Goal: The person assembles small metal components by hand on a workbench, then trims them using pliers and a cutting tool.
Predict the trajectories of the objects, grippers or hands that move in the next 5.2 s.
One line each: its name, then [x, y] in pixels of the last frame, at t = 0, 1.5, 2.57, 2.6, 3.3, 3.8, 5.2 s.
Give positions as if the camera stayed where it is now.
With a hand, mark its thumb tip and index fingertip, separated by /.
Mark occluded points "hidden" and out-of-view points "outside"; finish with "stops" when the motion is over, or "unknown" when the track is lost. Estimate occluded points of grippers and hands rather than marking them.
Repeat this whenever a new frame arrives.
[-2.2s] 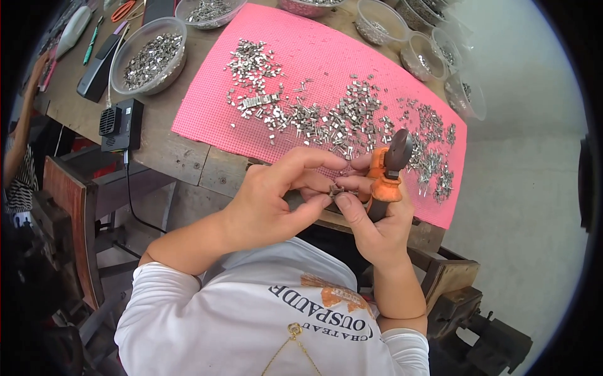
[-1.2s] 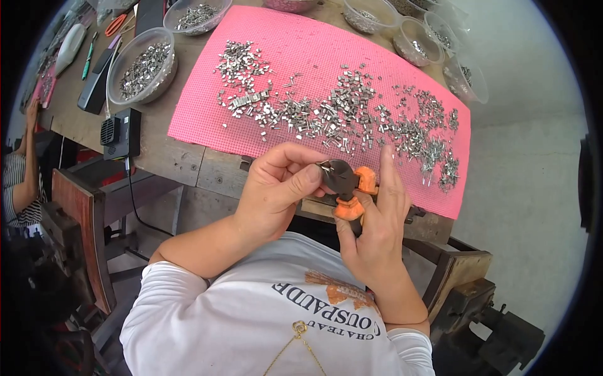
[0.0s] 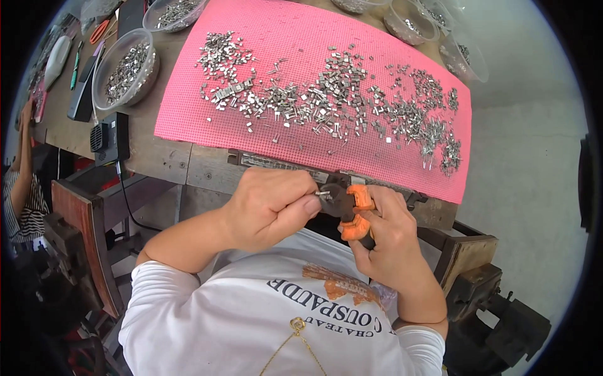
orange-handled cutting pliers: [352, 209] [427, 217] [306, 33] [305, 32] [332, 26] [342, 59] [336, 47]
short metal watchband link piece: [321, 194] [203, 129] [197, 90] [197, 93] [193, 101] stops
left hand: [314, 204]/[309, 205] [187, 135]/[209, 157] [196, 102]/[193, 85] [197, 104]/[193, 86] [268, 137]/[275, 127] [264, 110]/[263, 100] [278, 117]/[276, 104]
right hand: [353, 239]/[349, 211] [426, 244]/[422, 222] [329, 53]/[330, 44] [330, 52]/[330, 43] [349, 55]/[347, 40] [367, 89]/[361, 64] [367, 53]/[362, 33]

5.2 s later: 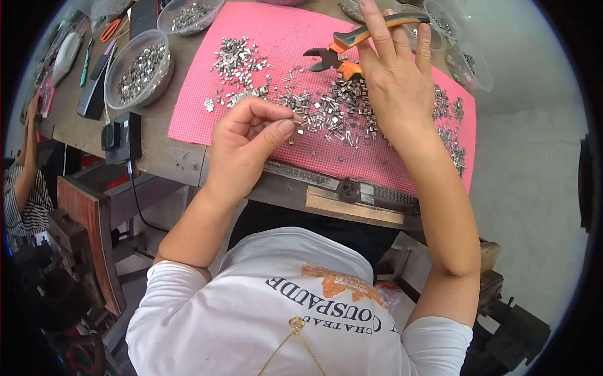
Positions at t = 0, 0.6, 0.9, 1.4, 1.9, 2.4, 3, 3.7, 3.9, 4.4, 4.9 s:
orange-handled cutting pliers: [345, 56] [361, 139] [366, 161] [365, 166] [359, 163] [362, 161] [357, 162] [362, 163] [362, 166] [362, 167] [357, 170]
small metal pin: [298, 120] [298, 138] [323, 159] [325, 160] [322, 157] [321, 156] [315, 155] [321, 160] [322, 162] stops
left hand: [289, 124]/[288, 112] [276, 130]/[298, 125] [305, 154]/[326, 146] [312, 155]/[330, 148] [308, 153]/[329, 146] [309, 156]/[321, 148] [300, 153]/[310, 143] [306, 157]/[314, 147] [312, 161]/[319, 153] stops
right hand: [374, 63]/[370, 44] [379, 152]/[366, 108] [377, 168]/[367, 131] [376, 178]/[376, 153] [369, 177]/[372, 158] [376, 171]/[374, 141] [367, 174]/[364, 145] [377, 173]/[371, 140] [380, 176]/[370, 141] [379, 170]/[372, 141] [372, 175]/[369, 154]

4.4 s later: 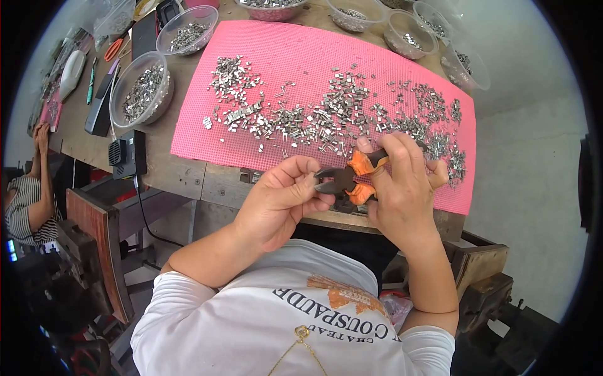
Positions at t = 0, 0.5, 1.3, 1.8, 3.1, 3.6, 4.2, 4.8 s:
orange-handled cutting pliers: [358, 178] [354, 181] [382, 131] [269, 26] [262, 30] stops
long metal watchband segment: [241, 113] [241, 113] [241, 113] [241, 113] [238, 115] [275, 135] [348, 211] [367, 217]
small metal pin: [318, 177] [316, 177] [281, 143] [197, 133] hidden hidden hidden hidden
left hand: [307, 174]/[314, 166] [308, 176]/[314, 168] [265, 144]/[268, 137] [191, 138]/[183, 131] [247, 155]/[242, 144] [279, 139]/[296, 118] [329, 199]/[335, 166] [334, 208]/[358, 184]
right hand: [377, 180]/[369, 152] [371, 185]/[367, 164] [376, 159]/[378, 138] [288, 46]/[297, 33] [268, 109]/[263, 105] [305, 134]/[302, 124] [336, 214]/[352, 174] [359, 215]/[363, 199]

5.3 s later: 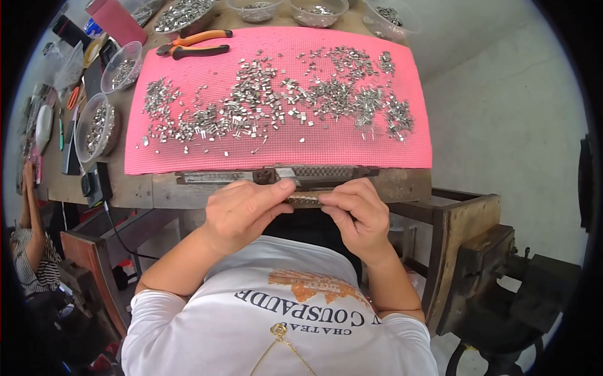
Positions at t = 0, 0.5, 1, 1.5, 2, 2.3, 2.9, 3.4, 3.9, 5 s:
short metal watchband link piece: [146, 141] [146, 141] [146, 141] [149, 136] [152, 131] [158, 140] [297, 190] [301, 171] stops
long metal watchband segment: [303, 199] [337, 173] [328, 170] [320, 173] [312, 176] [312, 176] [312, 176] [323, 172] [329, 171] [324, 169]
left hand: [288, 207]/[291, 181] [307, 183]/[329, 156] [296, 183]/[316, 142] [300, 175]/[322, 132] [157, 137]/[154, 124] [161, 144]/[156, 140] [290, 195]/[290, 184] [295, 175]/[291, 169] [295, 181]/[295, 174] [287, 174]/[292, 166]
right hand: [325, 206]/[325, 197] [346, 182]/[346, 170] [343, 186]/[341, 171] [351, 175]/[349, 166] [361, 169]/[361, 158] [360, 173]/[363, 162] [306, 204]/[320, 171] [323, 185]/[338, 158] [328, 183]/[343, 156] [323, 186]/[330, 163]

